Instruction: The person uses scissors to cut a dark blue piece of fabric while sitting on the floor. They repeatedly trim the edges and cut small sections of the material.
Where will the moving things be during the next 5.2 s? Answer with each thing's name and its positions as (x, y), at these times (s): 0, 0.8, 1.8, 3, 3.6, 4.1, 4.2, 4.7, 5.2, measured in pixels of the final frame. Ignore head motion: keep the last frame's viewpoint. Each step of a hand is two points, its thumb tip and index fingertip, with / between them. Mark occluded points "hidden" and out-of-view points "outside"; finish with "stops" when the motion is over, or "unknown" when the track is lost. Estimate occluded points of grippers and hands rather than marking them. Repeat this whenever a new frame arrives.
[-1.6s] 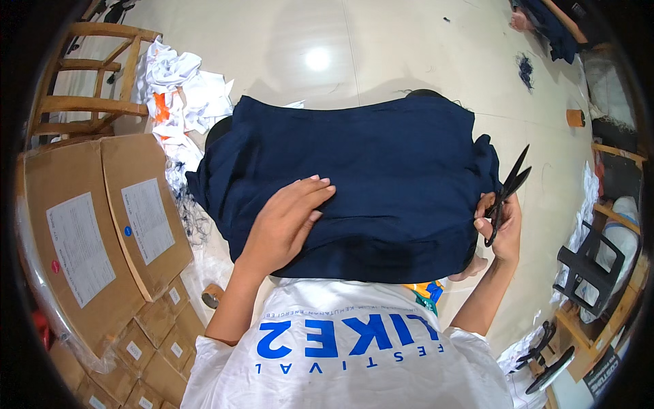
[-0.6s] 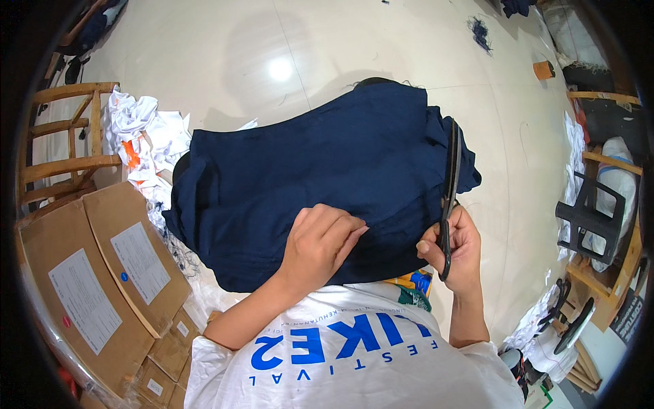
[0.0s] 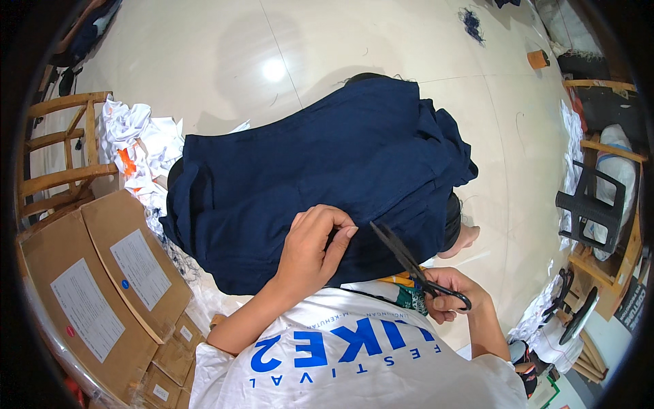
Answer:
black scissors: (417, 272) (406, 271) (429, 125) (433, 78) (424, 73) (412, 68) (397, 65) (400, 64) (402, 76)
dark blue fabric garment: (317, 187) (315, 188) (304, 193) (314, 187) (310, 190) (298, 189) (300, 192) (315, 193) (312, 194)
left hand: (350, 229)/(348, 229) (352, 233)/(351, 232) (280, 236)/(264, 193) (344, 111)/(329, 100) (204, 156)/(186, 158) (158, 196)/(152, 195) (163, 201)/(155, 203) (323, 119)/(312, 100) (361, 127)/(351, 127)
right hand: (433, 304)/(430, 296) (417, 302)/(417, 298) (412, 160)/(448, 142) (415, 96)/(435, 103) (408, 99)/(432, 100) (396, 102)/(419, 100) (384, 102)/(410, 97) (382, 99)/(409, 92) (381, 112)/(421, 100)

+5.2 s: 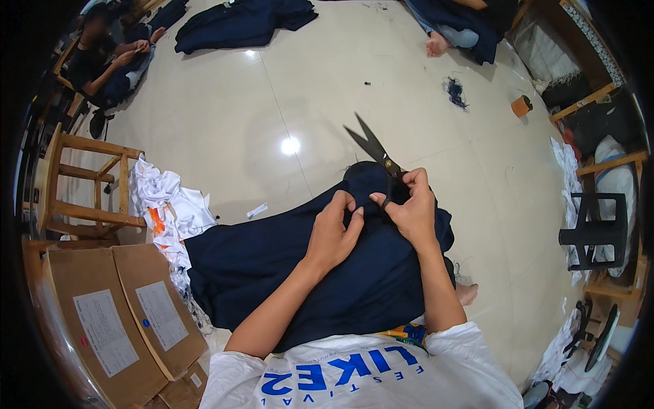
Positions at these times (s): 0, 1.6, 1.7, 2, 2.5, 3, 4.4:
black scissors: (388, 165) (373, 197) (374, 196) (367, 199) (366, 191) (382, 177) (350, 217)
left hand: (357, 211)/(349, 211) (352, 231)/(348, 214) (351, 231)/(347, 213) (355, 232)/(353, 212) (352, 237)/(347, 215) stops
right hand: (374, 197)/(406, 183) (363, 226)/(387, 221) (362, 225)/(386, 220) (357, 224)/(383, 219) (356, 220)/(377, 213) (358, 226)/(375, 211) (361, 225)/(377, 224)

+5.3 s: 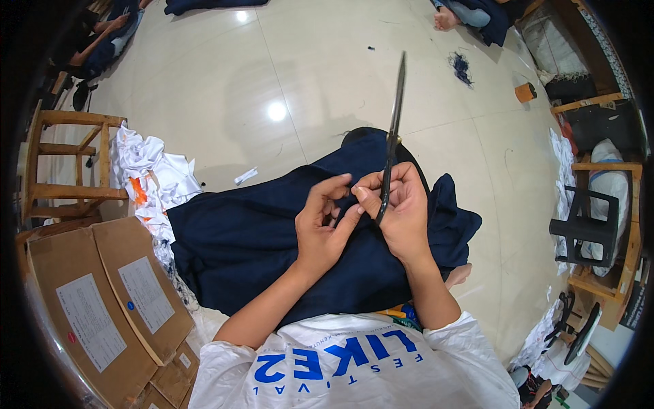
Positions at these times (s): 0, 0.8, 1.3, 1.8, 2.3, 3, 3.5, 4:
black scissors: (392, 142) (396, 144) (412, 170) (380, 246) stops
dark blue fabric garment: (319, 233) (319, 232) (321, 231) (327, 230) stops
left hand: (356, 208)/(348, 187) (354, 202)/(351, 190) (337, 184)/(341, 182) (341, 177)/(344, 178) stops
right hand: (360, 188)/(383, 180) (361, 188)/(384, 179) (397, 208)/(400, 211) (395, 280)/(385, 285) (397, 280)/(389, 288) (383, 277)/(386, 286) (393, 283)/(391, 292) (392, 281)/(384, 289)

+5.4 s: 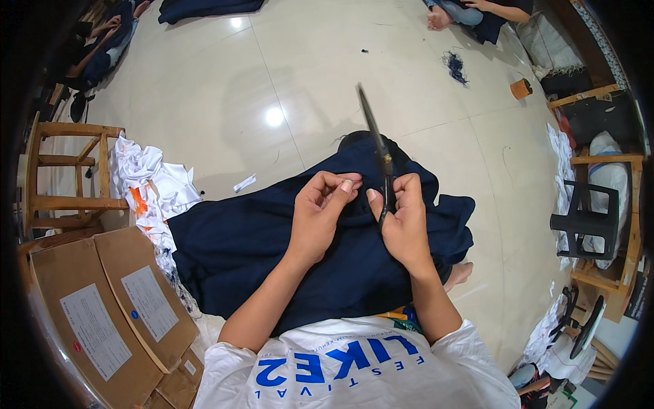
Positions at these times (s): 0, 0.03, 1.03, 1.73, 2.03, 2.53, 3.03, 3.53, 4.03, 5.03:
black scissors: (385, 158) (389, 156) (398, 159) (399, 160) (399, 160) (391, 164) (396, 159) (403, 149) (405, 148) (397, 151)
left hand: (348, 182)/(350, 187) (349, 182)/(351, 186) (358, 179)/(363, 183) (356, 178)/(362, 187) (350, 176)/(359, 183) (372, 188)/(372, 191) (362, 189)/(362, 189) (358, 187)/(360, 187) (363, 190)/(362, 194) (366, 199)/(360, 202)
right hand: (372, 193)/(392, 191) (373, 192)/(392, 191) (378, 201)/(395, 193) (378, 199)/(394, 191) (378, 200)/(395, 192) (374, 204)/(393, 196) (374, 194)/(395, 187) (378, 190)/(396, 180) stops

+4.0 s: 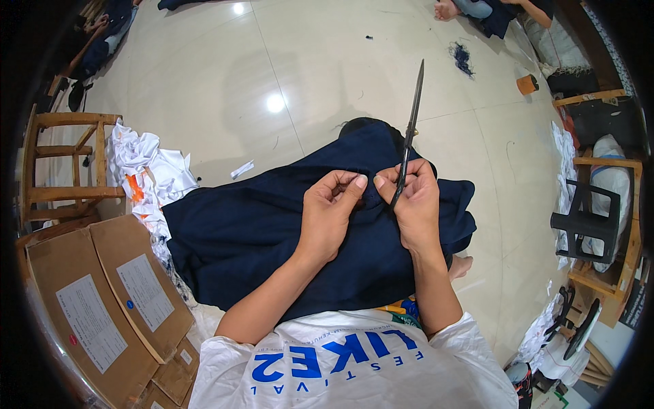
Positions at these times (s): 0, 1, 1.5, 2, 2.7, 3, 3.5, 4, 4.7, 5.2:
black scissors: (410, 137) (402, 140) (403, 133) (407, 131) (413, 134) (414, 133) (416, 212) (395, 242) (397, 238) (397, 237)
left hand: (364, 178)/(363, 183) (367, 188)/(361, 191) (363, 193)/(358, 196) (372, 180)/(368, 183) (358, 174)/(363, 179) (357, 175)/(366, 180) (351, 168)/(357, 173) (356, 173)/(360, 182) stops
right hand: (378, 179)/(399, 170) (382, 177)/(396, 166) (378, 170)/(395, 165) (378, 171)/(396, 165) (382, 169)/(401, 164) (382, 169)/(402, 163) (413, 254)/(420, 254) (401, 278)/(411, 281) (396, 279)/(413, 276) (397, 278)/(413, 275)

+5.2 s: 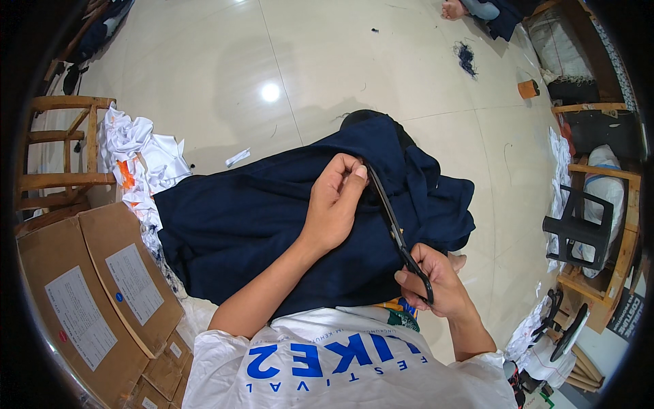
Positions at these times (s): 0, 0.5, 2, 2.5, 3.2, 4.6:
black scissors: (398, 233) (398, 237) (398, 238) (401, 233) (401, 233) (418, 143)
left hand: (362, 170)/(363, 179) (361, 169)/(362, 178) (352, 162)/(359, 171) (362, 167)/(366, 176) (356, 165)/(362, 174) (340, 185)/(333, 177)
right hand: (396, 275)/(412, 273) (400, 277)/(416, 276) (401, 283)/(415, 277) (404, 276)/(414, 272) (401, 275)/(418, 272) (382, 173)/(403, 172)

